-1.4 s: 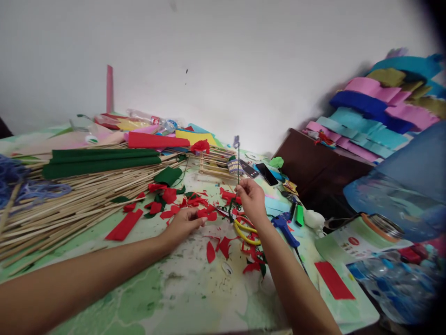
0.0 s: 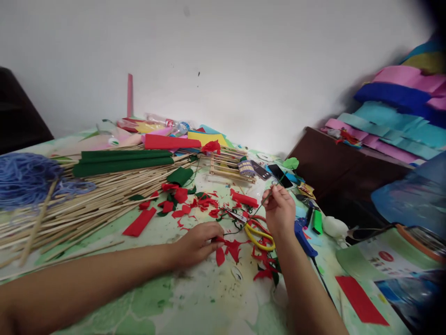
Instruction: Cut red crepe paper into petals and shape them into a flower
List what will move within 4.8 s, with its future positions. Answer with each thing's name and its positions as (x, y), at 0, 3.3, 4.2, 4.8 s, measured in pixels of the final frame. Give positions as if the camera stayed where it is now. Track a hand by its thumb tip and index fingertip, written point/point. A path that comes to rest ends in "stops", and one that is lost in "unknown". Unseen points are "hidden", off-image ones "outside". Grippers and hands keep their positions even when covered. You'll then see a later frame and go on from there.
scissors with red and yellow handles: (254, 231) (254, 231) (247, 223) (247, 223)
thin green wire stem: (257, 208) (220, 183) stops
left hand: (221, 242)/(224, 245) (209, 240)/(211, 248) (225, 247)/(236, 250) (229, 234)/(234, 234)
right hand: (272, 187)/(272, 191) (247, 170)/(248, 177) (248, 230)/(253, 226) (247, 233)/(254, 222)

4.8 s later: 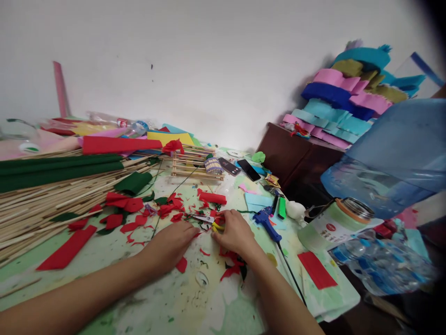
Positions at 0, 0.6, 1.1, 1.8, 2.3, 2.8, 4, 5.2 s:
scissors with red and yellow handles: (213, 221) (223, 215) (227, 210) (227, 213) (229, 213) (229, 209) (227, 215) (239, 222)
thin green wire stem: (180, 184) (185, 181) (170, 175) (202, 205) (199, 212) (195, 199) (204, 205) hidden
left hand: (191, 238)/(199, 237) (176, 194)/(176, 196) (165, 177)/(164, 180) (206, 208)/(203, 205) (199, 218)/(203, 213) (200, 200)/(197, 202) (205, 207)/(203, 209) (206, 223)/(209, 225)
right hand: (214, 232)/(221, 219) (224, 221)/(227, 209) (227, 218)/(229, 206) (226, 222)/(228, 208) (229, 222)/(229, 208) (228, 219)/(228, 207) (228, 220)/(230, 213) (215, 225)/(216, 227)

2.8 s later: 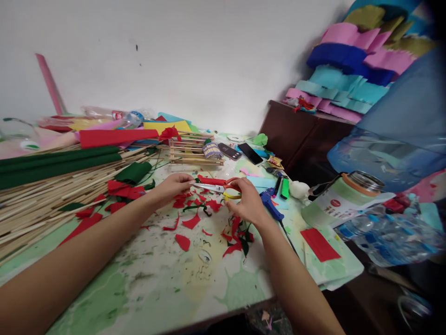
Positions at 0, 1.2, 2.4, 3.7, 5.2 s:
scissors with red and yellow handles: (226, 190) (226, 198) (237, 202) stops
thin green wire stem: (193, 183) (203, 189) hidden hidden hidden
left hand: (199, 184)/(195, 187) (204, 191)/(202, 193) (206, 206)/(211, 208) (198, 220)/(200, 213) (201, 211)/(197, 216)
right hand: (227, 201)/(227, 189) (229, 202)/(231, 196) (216, 208)/(217, 210) (198, 214)/(199, 218) (202, 208)/(200, 211)

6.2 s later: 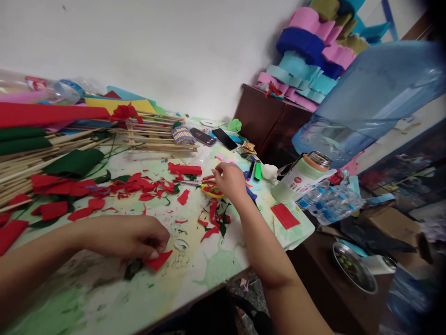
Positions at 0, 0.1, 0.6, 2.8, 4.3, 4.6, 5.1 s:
red crepe paper petal: (158, 261) (164, 250) (176, 209) (164, 218) (164, 218) (164, 218) hidden
folded red crepe paper square: hidden hidden hidden (67, 229) (164, 204) (174, 195) (180, 194)
tangled green and red paper scrap: (132, 268) (132, 268) (132, 268) (132, 268) (132, 268) (137, 244) (155, 214)
left hand: (157, 250)/(152, 256) (162, 243)/(157, 250) (178, 206)/(175, 210) (44, 238)/(38, 249) (157, 204)/(152, 205) (150, 252)/(158, 247) (166, 225)/(177, 232)
right hand: (214, 170)/(216, 174) (211, 173)/(212, 176) (175, 199)/(177, 206) (177, 202)/(172, 209) (168, 204)/(169, 207) (177, 194)/(177, 198) (183, 190)/(185, 197)

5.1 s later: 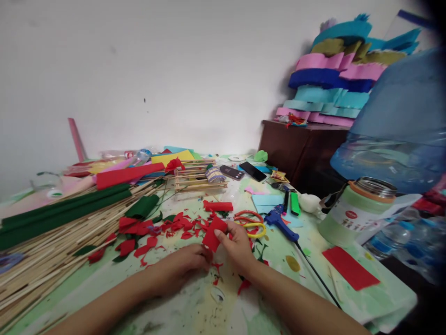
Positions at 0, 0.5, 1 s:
folded red crepe paper square: (215, 234) (219, 229) (203, 250)
tangled green and red paper scrap: (195, 259) (204, 236) (204, 227)
left hand: (204, 267)/(214, 277) (204, 233)/(209, 231) (206, 249)/(208, 240)
right hand: (218, 229)/(220, 236) (219, 227)/(218, 229) (209, 243)/(216, 250)

